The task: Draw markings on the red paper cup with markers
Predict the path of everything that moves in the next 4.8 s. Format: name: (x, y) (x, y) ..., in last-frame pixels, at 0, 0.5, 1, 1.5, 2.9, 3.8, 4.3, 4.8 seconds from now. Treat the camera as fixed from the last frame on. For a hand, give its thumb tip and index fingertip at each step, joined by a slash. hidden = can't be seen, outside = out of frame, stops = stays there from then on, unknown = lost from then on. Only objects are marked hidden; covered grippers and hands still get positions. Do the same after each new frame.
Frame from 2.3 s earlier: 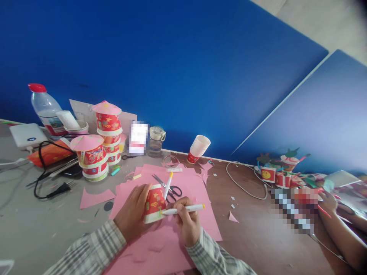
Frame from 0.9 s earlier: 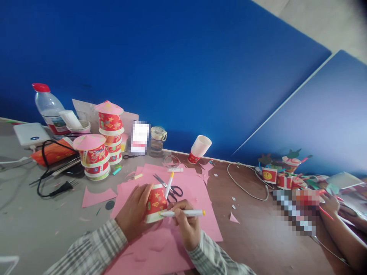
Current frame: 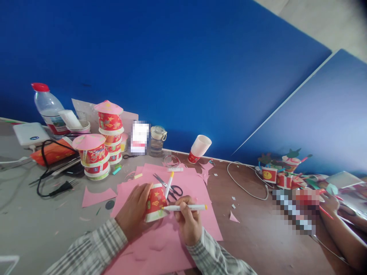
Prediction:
white marker with yellow end: (185, 208) (185, 209) (184, 210) (185, 208) (179, 216) (177, 226) (176, 229) (174, 229)
right hand: (183, 203)/(178, 207) (182, 204)/(178, 209) (181, 205)/(176, 211) (182, 202)/(178, 209) (169, 215)/(168, 198) (167, 214)/(167, 204) stops

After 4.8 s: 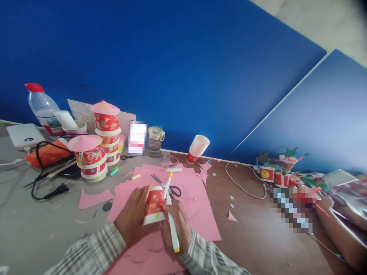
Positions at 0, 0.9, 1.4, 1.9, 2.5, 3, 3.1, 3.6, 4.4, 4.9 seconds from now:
white marker with yellow end: (173, 230) (171, 226) (173, 230) (180, 214) (174, 218) (176, 210) (180, 208) (187, 209) (184, 208) (183, 208)
left hand: (159, 222)/(151, 186) (162, 222)/(151, 184) (160, 231)/(151, 187) (160, 233)/(149, 185) (162, 226)/(151, 185) (161, 217)/(147, 181) stops
right hand: (166, 216)/(164, 207) (166, 215)/(164, 203) (167, 217)/(162, 208) (173, 208)/(170, 198) (169, 209)/(168, 198) (171, 210)/(170, 195) (173, 210)/(173, 195) (184, 208)/(174, 200) (182, 206)/(173, 202) (180, 207)/(171, 203)

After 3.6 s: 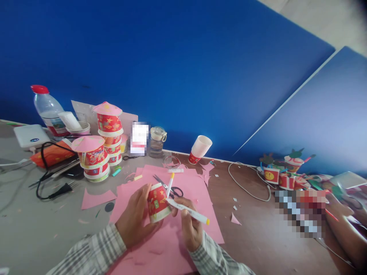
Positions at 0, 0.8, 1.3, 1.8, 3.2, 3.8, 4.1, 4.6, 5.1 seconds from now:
right hand: (186, 210)/(176, 202) (184, 208)/(175, 204) (182, 209)/(173, 205) (180, 208)/(172, 207) (184, 205)/(175, 205) (182, 208)/(173, 209) (183, 209)/(174, 206) (179, 210)/(171, 207) (179, 210)/(171, 208)

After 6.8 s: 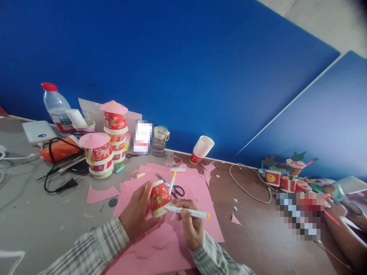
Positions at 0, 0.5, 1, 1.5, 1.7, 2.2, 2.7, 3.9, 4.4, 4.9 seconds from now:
white marker with yellow end: (188, 212) (187, 213) (187, 209) (186, 211) (184, 215) (183, 218) (187, 216) (186, 189) (191, 182) (186, 171)
right hand: (184, 208)/(176, 206) (182, 209)/(174, 208) (184, 206)/(175, 204) (184, 210)/(175, 207) (182, 213)/(173, 209) (176, 214)/(170, 211) (183, 212)/(174, 209) (176, 196)/(183, 178) (184, 188)/(184, 180) (182, 180)/(179, 172)

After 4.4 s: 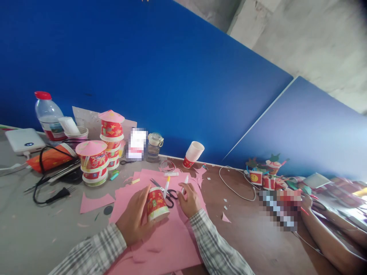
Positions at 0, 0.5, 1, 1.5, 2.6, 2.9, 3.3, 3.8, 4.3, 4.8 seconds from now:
white marker with yellow end: (185, 186) (180, 175) (177, 175) (171, 178) (174, 178) (174, 178) (175, 177) (182, 179) (172, 177) (174, 180)
white marker with yellow cap and green end: (166, 187) (166, 187) (166, 187) (166, 178) (174, 173) stops
pale yellow marker cap: (135, 181) (135, 181) (135, 181) (135, 181) (135, 181) (135, 181) (135, 181) (135, 181) (134, 177) (132, 173)
left hand: (161, 221)/(150, 187) (160, 223)/(152, 187) (151, 216)/(145, 186) (149, 213)/(144, 187) (153, 223)/(148, 190) (155, 229)/(147, 190) (154, 224)/(148, 191) (156, 229)/(151, 193) (142, 189)/(140, 177) (136, 175)/(134, 172)
right hand: (178, 191)/(178, 184) (177, 184)/(173, 176) (176, 182)/(171, 178) (167, 192)/(163, 182) (172, 191)/(167, 181) (172, 191)/(167, 180) (172, 190)/(168, 179) (177, 185)/(177, 174) (168, 190)/(165, 178) (173, 187)/(174, 173)

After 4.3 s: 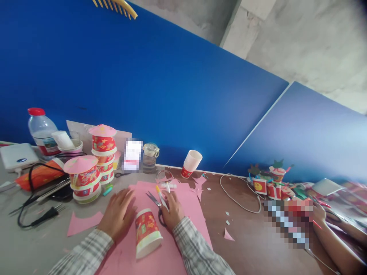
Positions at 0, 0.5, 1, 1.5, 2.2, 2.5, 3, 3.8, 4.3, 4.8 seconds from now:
white marker with yellow end: (169, 189) (170, 193) (153, 203) (153, 202) (153, 202) (153, 202) (155, 200) (164, 191) stops
pale yellow marker cap: (128, 192) (126, 188) (138, 194) (140, 194) (143, 197) (144, 198) (146, 196) (159, 185) (158, 187) (157, 188)
left hand: (136, 205)/(135, 191) (129, 190)/(128, 186) (136, 195)/(136, 189) (138, 195)/(137, 189) unknown
right hand: (164, 205)/(162, 192) (170, 202)/(170, 186) (157, 208)/(154, 199) (158, 207)/(154, 199) (158, 207)/(154, 199) (158, 208)/(154, 200) (159, 206)/(156, 199) (164, 202)/(164, 194) (165, 203)/(162, 193) (171, 195)/(170, 196)

